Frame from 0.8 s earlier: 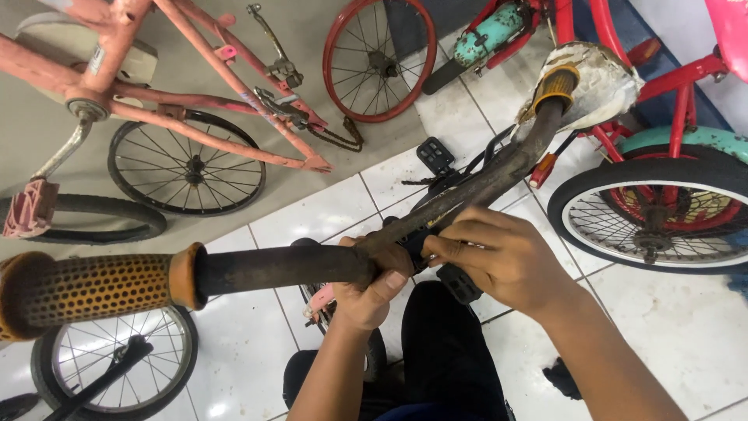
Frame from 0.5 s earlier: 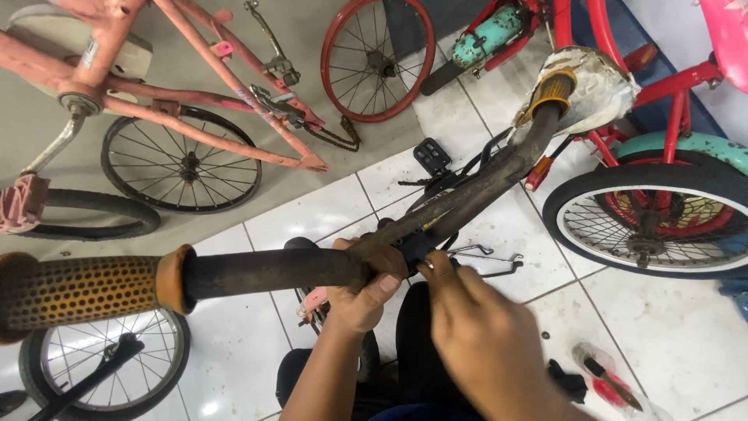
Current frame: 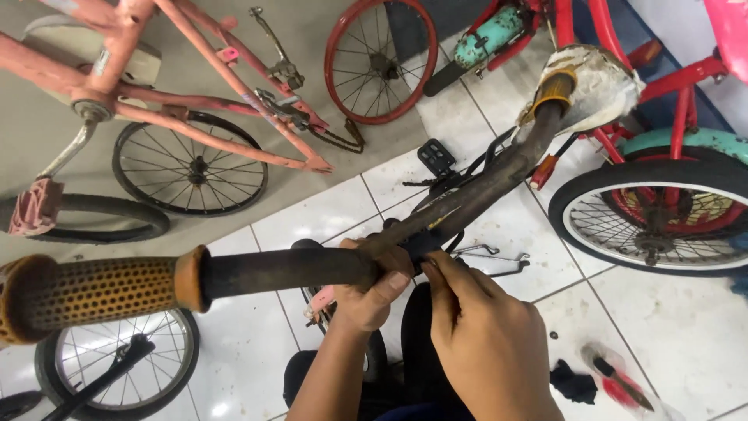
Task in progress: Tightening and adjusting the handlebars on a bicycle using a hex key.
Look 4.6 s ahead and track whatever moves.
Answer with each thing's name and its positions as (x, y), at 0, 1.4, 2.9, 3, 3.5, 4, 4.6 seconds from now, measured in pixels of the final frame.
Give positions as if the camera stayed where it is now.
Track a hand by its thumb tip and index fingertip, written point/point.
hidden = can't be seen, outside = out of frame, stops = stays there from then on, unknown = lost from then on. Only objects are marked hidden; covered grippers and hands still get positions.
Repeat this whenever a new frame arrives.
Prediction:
rusty handlebar with orange grips: (403, 229) (401, 230) (369, 180) (368, 185) (390, 215) (410, 218) (404, 226)
metal hex key: hidden hidden (457, 267) (458, 266) (458, 246) (443, 257) (441, 256)
left hand: (408, 274)/(399, 283) (404, 272)/(399, 283) (325, 245)/(356, 218) (301, 239)/(351, 241) (341, 269)/(375, 260) (365, 276)/(384, 268) (363, 280)/(383, 271)
right hand: (433, 275)/(435, 255) (428, 274)/(429, 253) (437, 233)/(428, 217) (438, 233)/(427, 215) (439, 238)/(429, 226) (428, 273)/(425, 220) (443, 268)/(421, 260)

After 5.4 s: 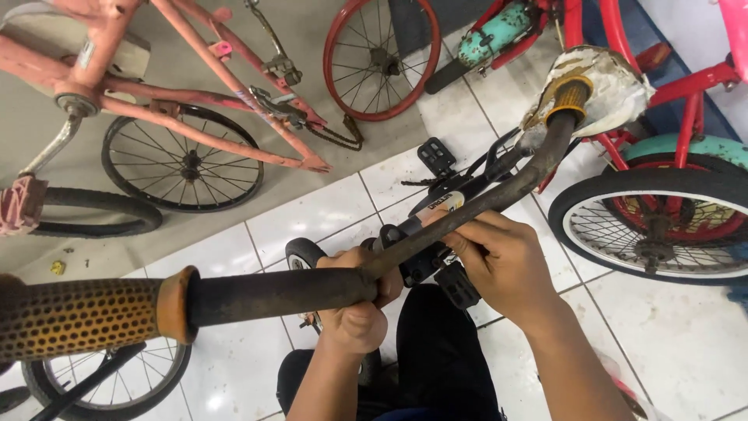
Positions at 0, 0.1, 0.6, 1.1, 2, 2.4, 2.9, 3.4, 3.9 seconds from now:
metal hex key: (451, 256) (451, 256) (450, 257) (449, 247) (454, 240) stops
right hand: (442, 234)/(428, 220) (442, 233)/(427, 222) (449, 231)/(424, 218) (433, 247)/(426, 228) (426, 243)/(417, 223) (423, 239)/(412, 232) (428, 238)/(418, 234) (428, 237)/(414, 231) (407, 232)/(422, 227)

